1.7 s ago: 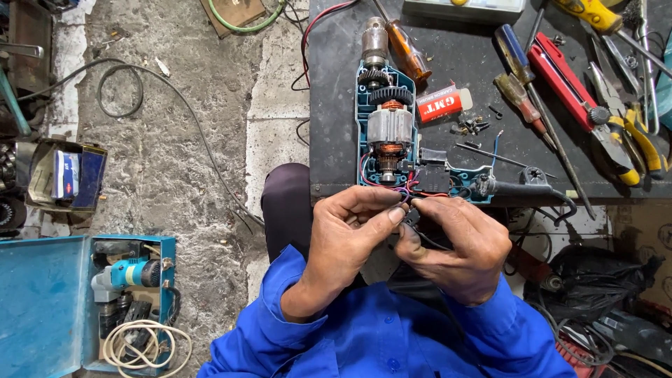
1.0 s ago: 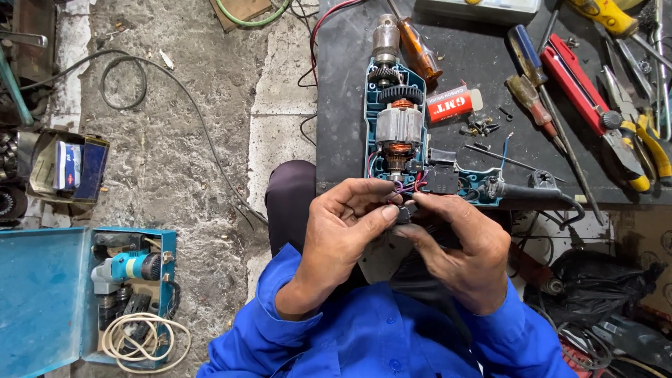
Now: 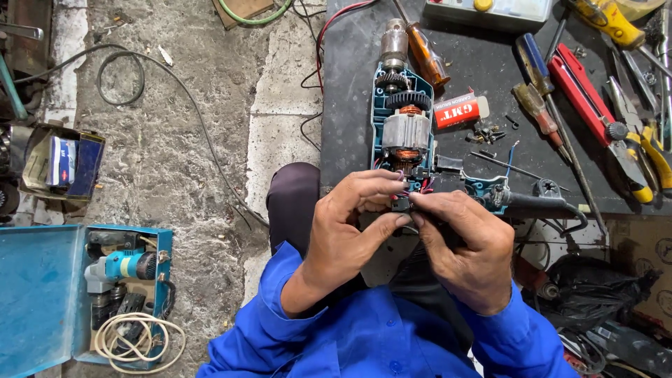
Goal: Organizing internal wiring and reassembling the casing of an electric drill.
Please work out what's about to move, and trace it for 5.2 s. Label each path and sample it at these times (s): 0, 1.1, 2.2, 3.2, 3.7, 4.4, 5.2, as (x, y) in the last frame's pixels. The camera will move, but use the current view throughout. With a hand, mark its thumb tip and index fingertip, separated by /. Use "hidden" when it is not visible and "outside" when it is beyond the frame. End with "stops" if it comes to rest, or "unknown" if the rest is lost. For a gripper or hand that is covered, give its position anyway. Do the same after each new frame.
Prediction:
black plastic brush holder: (402, 205) (391, 195) (395, 199) (403, 187) stops
carbon brush with spring: hidden (429, 197) (433, 204) (442, 227) (438, 231) stops
left hand: (408, 215)/(399, 181) (400, 202)/(392, 179) (408, 207)/(398, 178) (443, 239)/(441, 219) (435, 243)/(433, 224) (434, 245)/(430, 232) (436, 241)/(428, 233)
right hand: (415, 209)/(410, 198) (439, 205)/(437, 190) (441, 212)/(443, 199) (449, 233)/(446, 214) (446, 236)/(443, 219) (442, 238)/(439, 223) (440, 237)/(436, 222)

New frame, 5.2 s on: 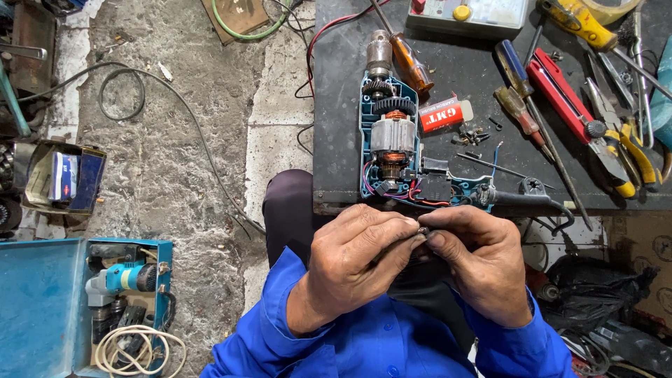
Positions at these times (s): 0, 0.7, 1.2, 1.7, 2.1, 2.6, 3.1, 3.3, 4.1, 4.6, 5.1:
carbon brush with spring: (424, 230) (424, 229) (422, 231) (423, 236) (425, 243) (423, 242) (422, 241) (422, 241) (426, 227) (412, 231) (417, 216)
left hand: (421, 237)/(413, 229) (419, 235)/(414, 230) (421, 246)/(415, 220) (409, 239)/(406, 225) (411, 250)/(406, 239) (420, 246)/(411, 235) (418, 242)/(410, 235) (419, 242)/(411, 235) (417, 240)/(414, 221) (400, 237)/(401, 223) (377, 208)/(364, 178)
right hand: (429, 236)/(424, 221) (428, 234)/(424, 218) (433, 236)/(433, 220) (431, 240)/(431, 230) (436, 244)/(435, 238) (433, 242)/(430, 238) (431, 245)/(428, 239) (430, 245)/(429, 239) (434, 232)/(429, 217) (415, 238)/(416, 221) (423, 222)/(425, 214)

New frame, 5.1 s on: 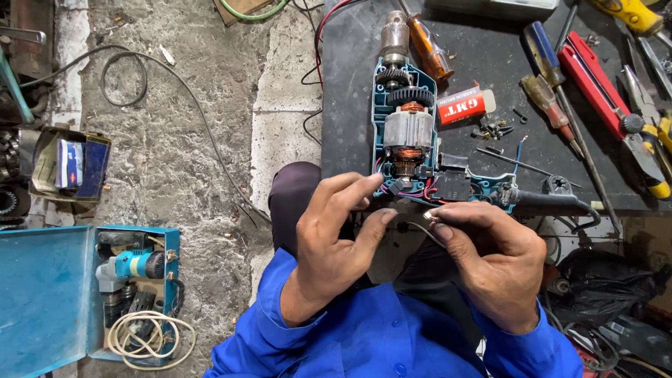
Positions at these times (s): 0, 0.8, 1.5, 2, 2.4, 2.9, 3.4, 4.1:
carbon brush with spring: (432, 217) (417, 204) (402, 197) (405, 197) (405, 192) (408, 187) (412, 186) hidden
left hand: (389, 210)/(375, 179) (384, 194)/(384, 179) (388, 201)/(390, 185) (388, 201)/(391, 183) (389, 201)/(392, 181) (390, 197)/(393, 175) (394, 195)/(400, 173) (391, 195)/(402, 175)
right hand: (438, 225)/(440, 216) (421, 216)/(424, 201) (410, 210)/(409, 197) (405, 208)/(410, 196) (407, 206)/(409, 193) (422, 200)/(408, 188) (421, 198)/(415, 191) (410, 205)/(411, 197)

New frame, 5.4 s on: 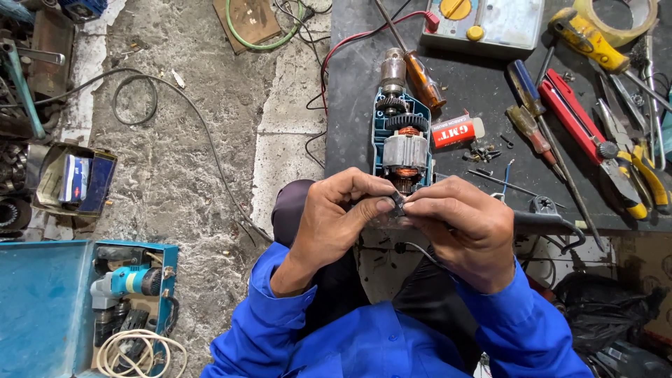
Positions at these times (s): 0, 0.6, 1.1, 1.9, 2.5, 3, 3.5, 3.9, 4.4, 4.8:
black plastic brush holder: (398, 203) hidden hidden (418, 209) (420, 200) (423, 195) (403, 180) (388, 183) (382, 185) (378, 186)
left hand: (388, 199)/(389, 189) (394, 212)/(386, 184) (396, 217)/(391, 192) (393, 199)/(408, 183) (405, 200)/(409, 190) (411, 199)/(412, 189) (374, 188)/(389, 170) (365, 189)/(376, 174) (364, 191)/(372, 173) (373, 200)/(373, 177)
right hand: (406, 210)/(404, 213) (398, 225)/(392, 202) (398, 227)/(393, 207) (421, 215)/(420, 193) (420, 207)/(411, 186) (435, 199)/(416, 185) (413, 186)/(400, 170) (401, 186)/(385, 173) (400, 188)/(381, 172) (394, 189)/(380, 173)

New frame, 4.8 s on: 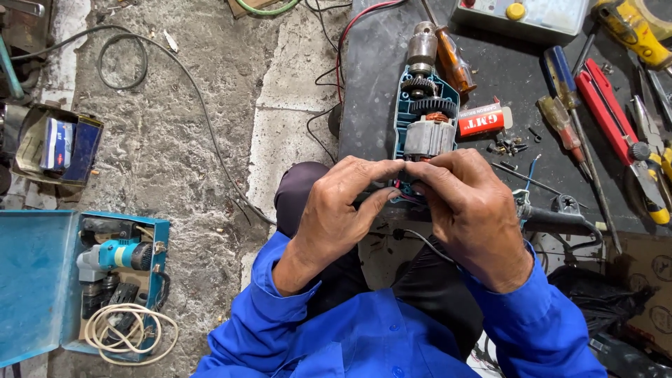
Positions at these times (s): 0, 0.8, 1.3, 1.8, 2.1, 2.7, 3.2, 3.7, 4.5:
left hand: (397, 190)/(400, 165) (394, 187)/(400, 165) (379, 184)/(399, 170) (399, 187)/(404, 171) (399, 184)/(404, 172) (399, 179)/(403, 174) (399, 174)/(407, 176) (402, 175)/(410, 173) (405, 178)/(401, 169)
right hand: (421, 180)/(408, 161) (424, 179)/(408, 161) (417, 181)/(406, 164) (417, 180)/(409, 166) (419, 177)/(420, 172) (447, 183)/(416, 171) (440, 188)/(416, 171) (443, 189)/(423, 173) (422, 195)/(420, 173)

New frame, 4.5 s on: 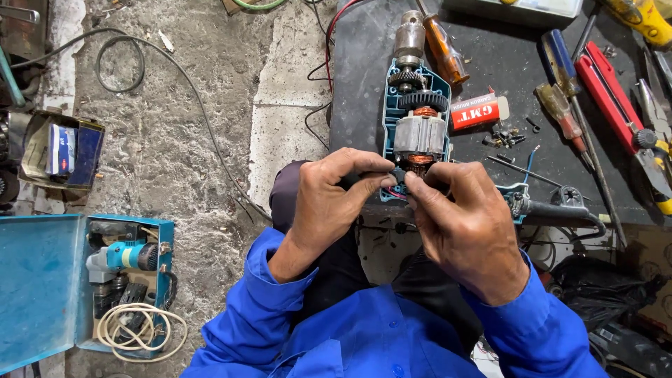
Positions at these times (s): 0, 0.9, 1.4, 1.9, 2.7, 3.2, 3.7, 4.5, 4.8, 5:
left hand: (395, 178)/(389, 169) (383, 178)/(384, 160) (390, 168)/(383, 150) (387, 180)/(385, 148) (389, 193)/(384, 150) (399, 206)/(401, 204) (402, 205)/(401, 205) (403, 208)/(399, 208) (401, 204)/(400, 206) (406, 208)/(401, 199)
right hand: (412, 195)/(409, 172) (394, 202)/(398, 174) (406, 194)/(398, 173) (421, 211)/(432, 197) (413, 204)/(402, 198) (456, 222)/(467, 199) (450, 226)/(472, 196) (451, 224)/(472, 200) (486, 241)/(525, 221) (512, 246)/(554, 229)

